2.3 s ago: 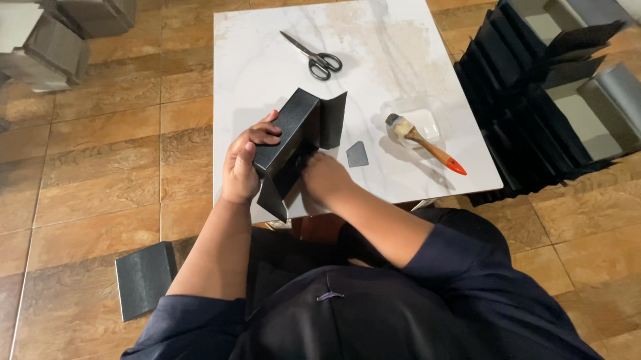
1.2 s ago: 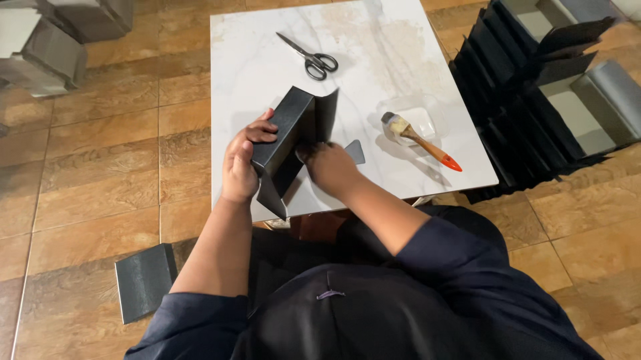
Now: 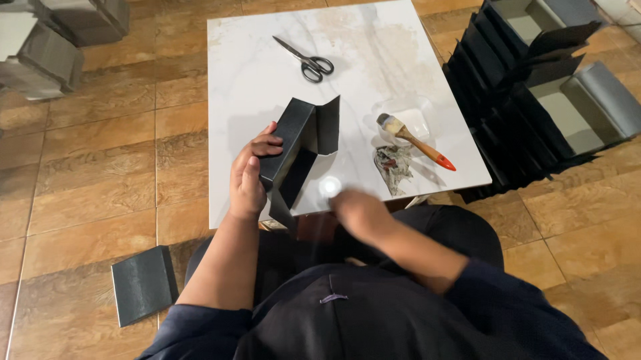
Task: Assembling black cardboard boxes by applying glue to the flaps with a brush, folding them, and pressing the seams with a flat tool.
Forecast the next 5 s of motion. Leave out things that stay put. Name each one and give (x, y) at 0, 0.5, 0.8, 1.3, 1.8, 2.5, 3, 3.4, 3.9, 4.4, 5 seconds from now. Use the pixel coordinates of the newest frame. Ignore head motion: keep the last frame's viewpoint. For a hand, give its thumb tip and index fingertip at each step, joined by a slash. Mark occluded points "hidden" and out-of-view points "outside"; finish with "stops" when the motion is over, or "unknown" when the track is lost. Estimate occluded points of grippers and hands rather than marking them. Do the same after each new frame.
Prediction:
right hand: (333, 207)/(333, 201) (292, 193)/(300, 196) (302, 184)/(306, 184) (291, 207)/(294, 205) (303, 179)/(309, 178) (306, 155)/(311, 159) (311, 162)/(317, 160) (316, 161)/(317, 157) (312, 203)/(308, 191) (311, 211)/(300, 198) (306, 169)/(312, 170)

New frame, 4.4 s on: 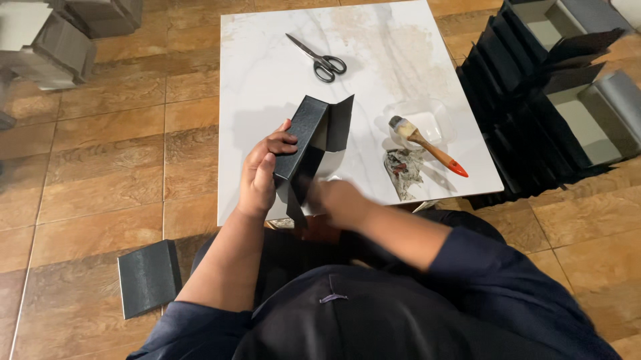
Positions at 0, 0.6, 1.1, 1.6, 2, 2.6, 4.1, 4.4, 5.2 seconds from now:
black cardboard box with flaps: (307, 153) (308, 151) (309, 156) (300, 174) (294, 178) (295, 178) (313, 149) (312, 150) (314, 143)
left hand: (270, 153)/(295, 150) (273, 148)/(296, 146) (279, 163)/(295, 144) (265, 200)/(283, 174) (263, 206)/(279, 181) (261, 204)/(277, 179) (286, 156)/(302, 138) (286, 155)/(302, 138) (286, 152)/(301, 131)
right hand: (321, 210)/(311, 197) (318, 168)/(324, 169) (305, 194)/(310, 201) (292, 210)/(297, 205) (299, 209)/(303, 198) (296, 208)/(301, 203) (307, 202)/(308, 202) (309, 200)/(310, 206) (323, 148)/(323, 154)

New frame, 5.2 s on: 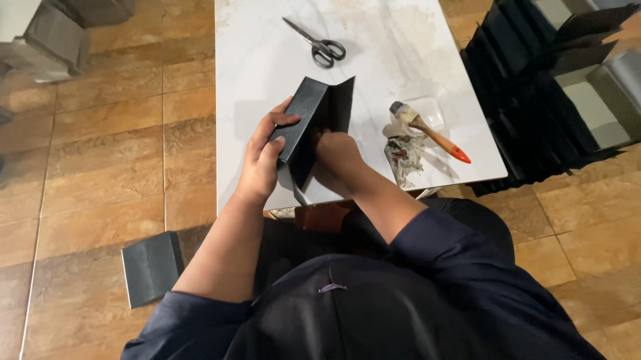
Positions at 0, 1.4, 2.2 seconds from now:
black cardboard box with flaps: (311, 132) (296, 156) (309, 141)
left hand: (281, 142)/(297, 120) (263, 181)/(282, 155) (282, 155)/(298, 130)
right hand: (321, 138)/(321, 143) (305, 194)/(311, 197) (309, 193)/(313, 194)

